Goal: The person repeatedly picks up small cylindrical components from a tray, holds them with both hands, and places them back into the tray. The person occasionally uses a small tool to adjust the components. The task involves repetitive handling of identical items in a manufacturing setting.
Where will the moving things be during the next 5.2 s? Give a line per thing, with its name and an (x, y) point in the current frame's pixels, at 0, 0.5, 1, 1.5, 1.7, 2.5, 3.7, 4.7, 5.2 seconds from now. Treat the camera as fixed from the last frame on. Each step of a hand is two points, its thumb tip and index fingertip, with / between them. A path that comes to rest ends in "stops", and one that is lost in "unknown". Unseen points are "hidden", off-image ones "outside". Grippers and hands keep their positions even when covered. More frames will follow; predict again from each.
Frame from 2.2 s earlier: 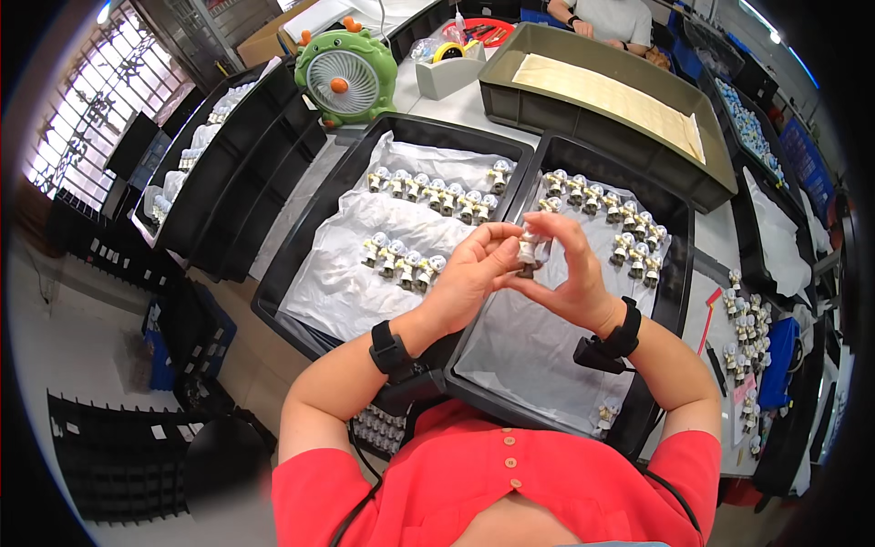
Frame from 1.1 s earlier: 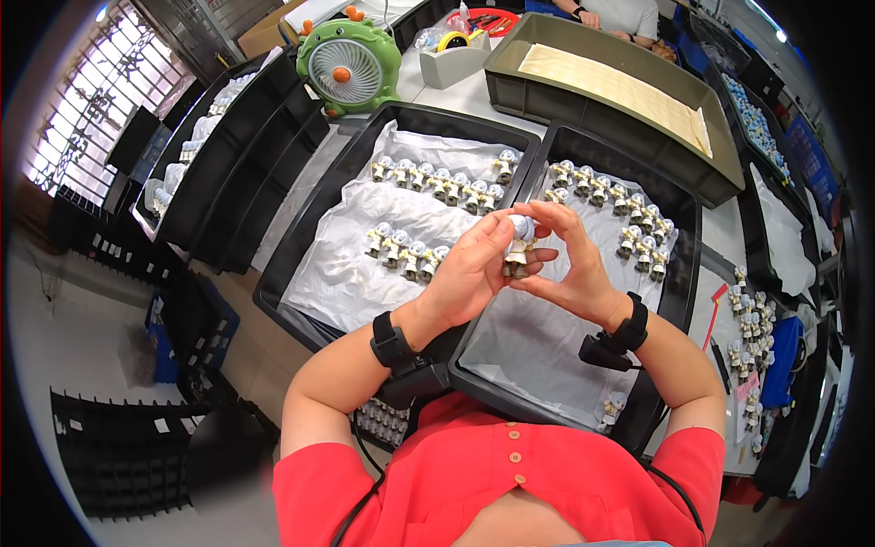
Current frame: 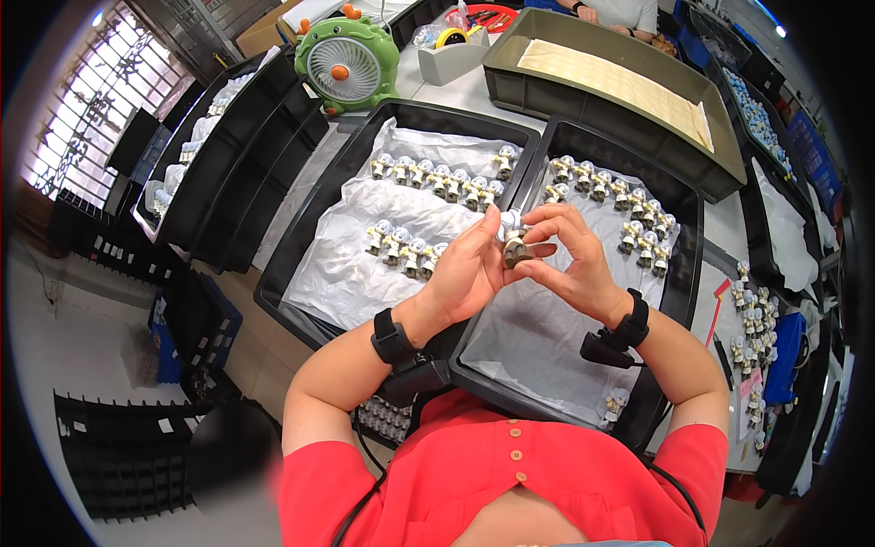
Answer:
white-haired figurine in white and gold: (513, 238) (515, 234) (510, 223) (359, 216) (365, 223) (360, 232) stops
white-haired figurine in white and gold: (629, 235) (629, 235) (629, 235) (629, 235) (629, 235) (630, 231) (527, 219) stops
left hand: (486, 202)/(532, 219) (486, 202)/(525, 202) (500, 202)/(518, 182) (364, 220)/(354, 199) (368, 232)/(363, 213) (496, 243)/(502, 204) (533, 243)/(511, 198) (512, 222)/(510, 193) (501, 212)/(507, 195)
right hand: (523, 268)/(534, 242) (527, 265)/(536, 242) (535, 252)/(542, 227) (551, 224)/(552, 212) (555, 219)/(554, 210) (627, 254)/(626, 223) (526, 255)/(545, 173) (522, 261)/(553, 165) (521, 262)/(551, 167)

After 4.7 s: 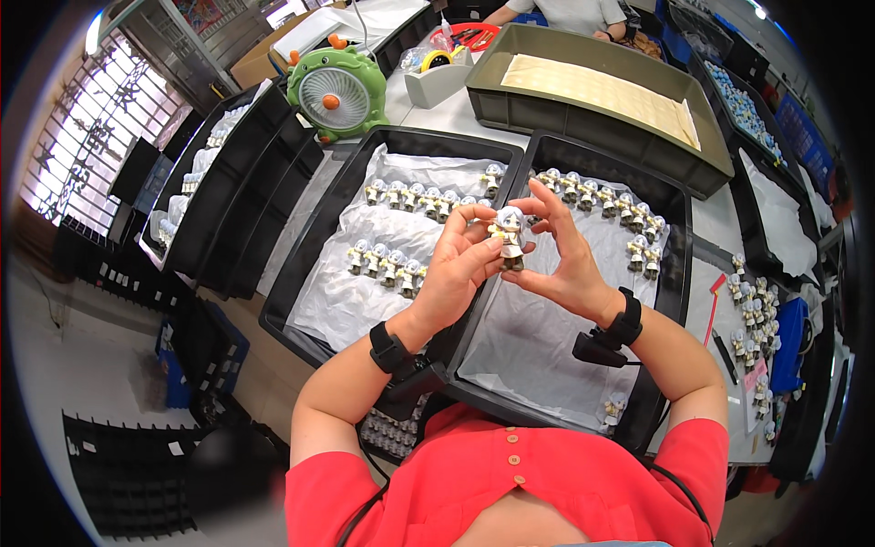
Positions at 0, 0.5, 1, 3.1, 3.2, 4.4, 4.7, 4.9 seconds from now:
left hand: (496, 239)/(494, 211) (485, 229)/(491, 213) (510, 248)/(493, 209) (484, 222)/(498, 195) (485, 223)/(499, 194) (494, 229)/(493, 185) (509, 243)/(501, 190) (510, 243)/(502, 194)
right hand: (510, 275)/(532, 181) (509, 276)/(530, 182) (511, 275)/(517, 189) (515, 266)/(532, 245) (516, 265)/(533, 245) (532, 236)/(505, 240) (536, 239)/(515, 247) (536, 242)/(519, 250)

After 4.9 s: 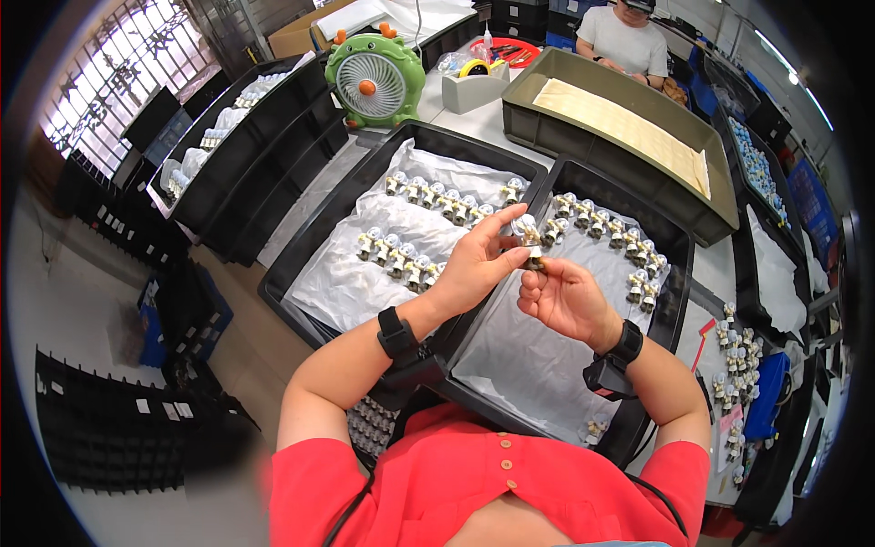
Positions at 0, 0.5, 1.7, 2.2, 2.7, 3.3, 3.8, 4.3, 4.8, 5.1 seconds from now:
white-haired figurine in white and gold: (528, 242) (507, 250) (356, 227) stops
white-haired figurine in white and gold: (554, 231) (554, 231) (554, 231) (554, 231) (554, 231) (557, 222) (538, 233) (529, 250) stops
left hand: (525, 254)/(524, 206) (521, 256)/(519, 231) (364, 245)/(369, 217) (387, 375)/(393, 364) (380, 375)/(384, 371) (515, 322)/(541, 291) (536, 255)/(539, 203) (527, 252)/(529, 220) (518, 242)/(520, 227) (519, 235)/(537, 242)
right hand: (548, 257)/(532, 261) (523, 274)/(501, 276) (520, 290)/(507, 273) (520, 291)/(509, 278) (558, 258)/(556, 244) (548, 239)/(560, 203) (527, 275)/(549, 205) (521, 289)/(540, 220) (520, 289)/(549, 211) (522, 286)/(551, 214)

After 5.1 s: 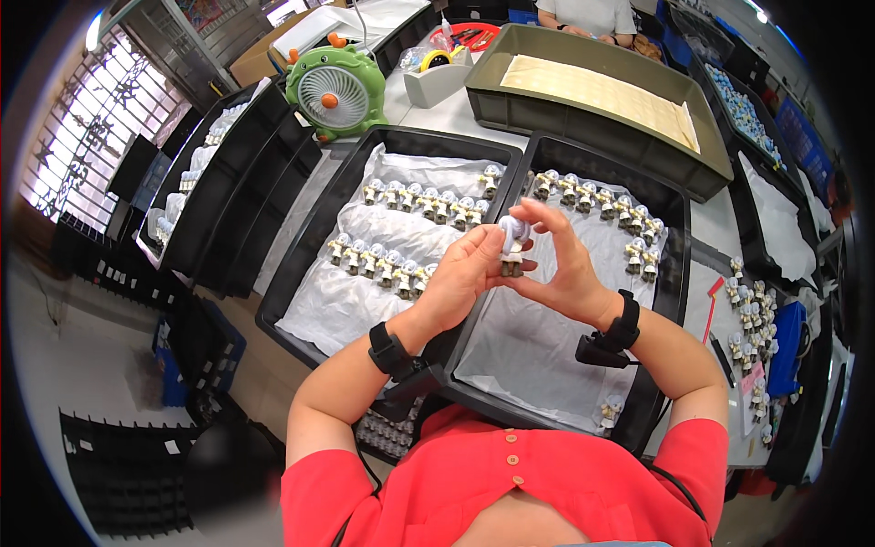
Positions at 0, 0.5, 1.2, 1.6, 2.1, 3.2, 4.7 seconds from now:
white-haired figurine in white and gold: (513, 245) (510, 247) (511, 248) (513, 242) (512, 243) (483, 254) (396, 381)
left hand: (497, 227)/(519, 230) (495, 225)/(528, 214) (494, 223)/(531, 211) (505, 247)/(517, 208) (499, 244)/(515, 202) (465, 240)/(478, 214) (395, 369)/(398, 337)
right hand: (510, 279)/(526, 200) (509, 288)/(529, 199) (510, 288)/(530, 199) (514, 272)/(528, 208) (520, 272)/(537, 229) (513, 279)/(520, 222) (621, 420)/(613, 394)

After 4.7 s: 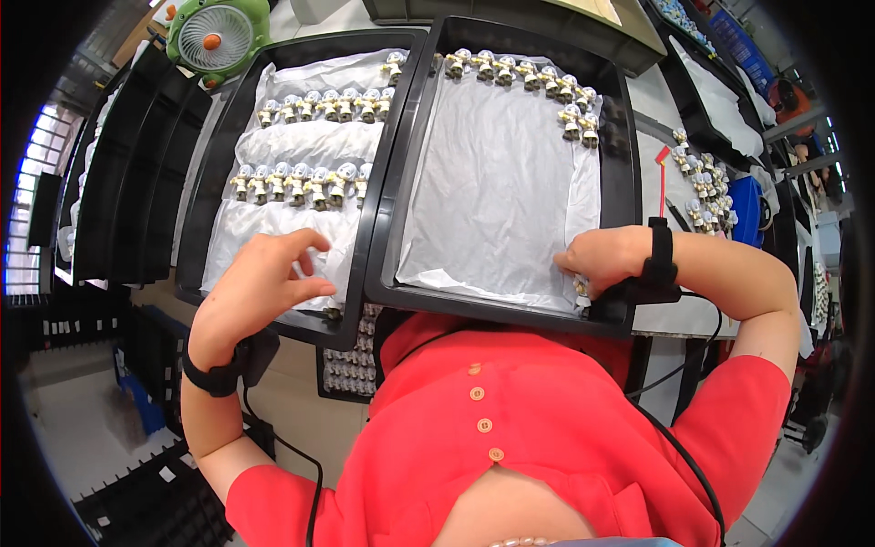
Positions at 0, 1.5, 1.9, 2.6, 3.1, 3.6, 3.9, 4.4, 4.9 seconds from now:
white-haired figurine in white and gold: (581, 289) (436, 119) (429, 110) (429, 117) (425, 112) (418, 106) (415, 107) (395, 108) (313, 288)
left hand: (327, 292)/(322, 254) (412, 126)/(415, 128) (394, 121)/(405, 120) (419, 127)/(440, 116) (407, 118)/(432, 111) (396, 114)/(422, 106) (391, 115)/(409, 101) (385, 121)/(383, 100) (308, 290)/(301, 263)
right hand: (594, 297)/(578, 271) (447, 139)/(424, 110) (441, 169)/(416, 104) (439, 180)/(419, 103) (441, 176)/(424, 92) (441, 162)/(452, 123) (441, 155)/(445, 130) (445, 134)/(443, 124) (456, 117)/(457, 109)

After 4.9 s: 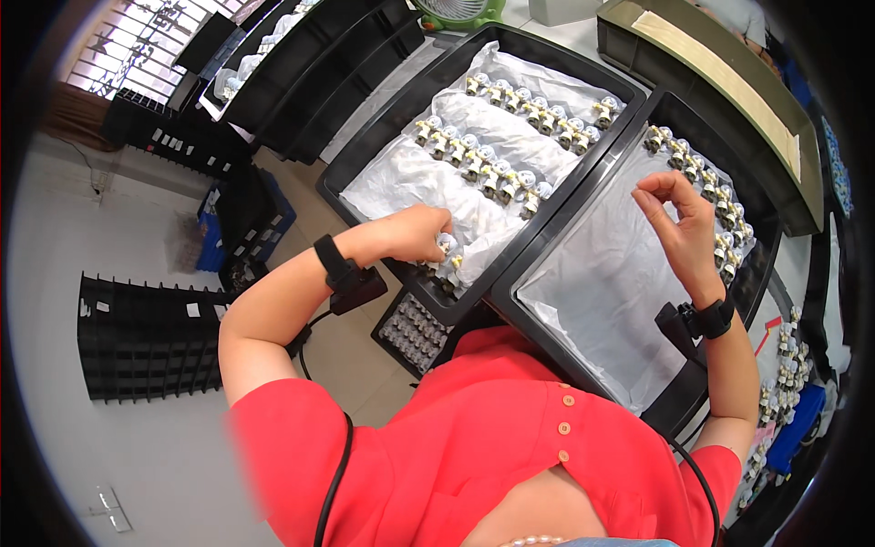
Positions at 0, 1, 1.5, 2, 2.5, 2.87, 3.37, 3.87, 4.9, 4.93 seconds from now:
white-haired figurine in white and gold: (722, 248) (682, 200) (631, 195) (627, 197) (616, 202) (629, 198) (639, 196) (637, 187) (629, 194) (628, 195)
left hand: (437, 252)/(443, 227) (554, 239)/(563, 201) (628, 186)/(614, 155) (615, 170)/(616, 164) (630, 211)/(608, 156) (622, 197)/(625, 157) (610, 181)/(620, 174) (610, 179)/(620, 174) (603, 158)/(641, 190) (603, 157)/(641, 188)
right hand: (641, 194)/(645, 187) (679, 235)/(686, 167) (621, 234)/(644, 141) (618, 239)/(639, 146) (606, 242)/(641, 144) (611, 239)/(660, 142) (614, 234)/(674, 143) (618, 233)/(678, 138) (602, 239)/(655, 141) (603, 239)/(655, 140)

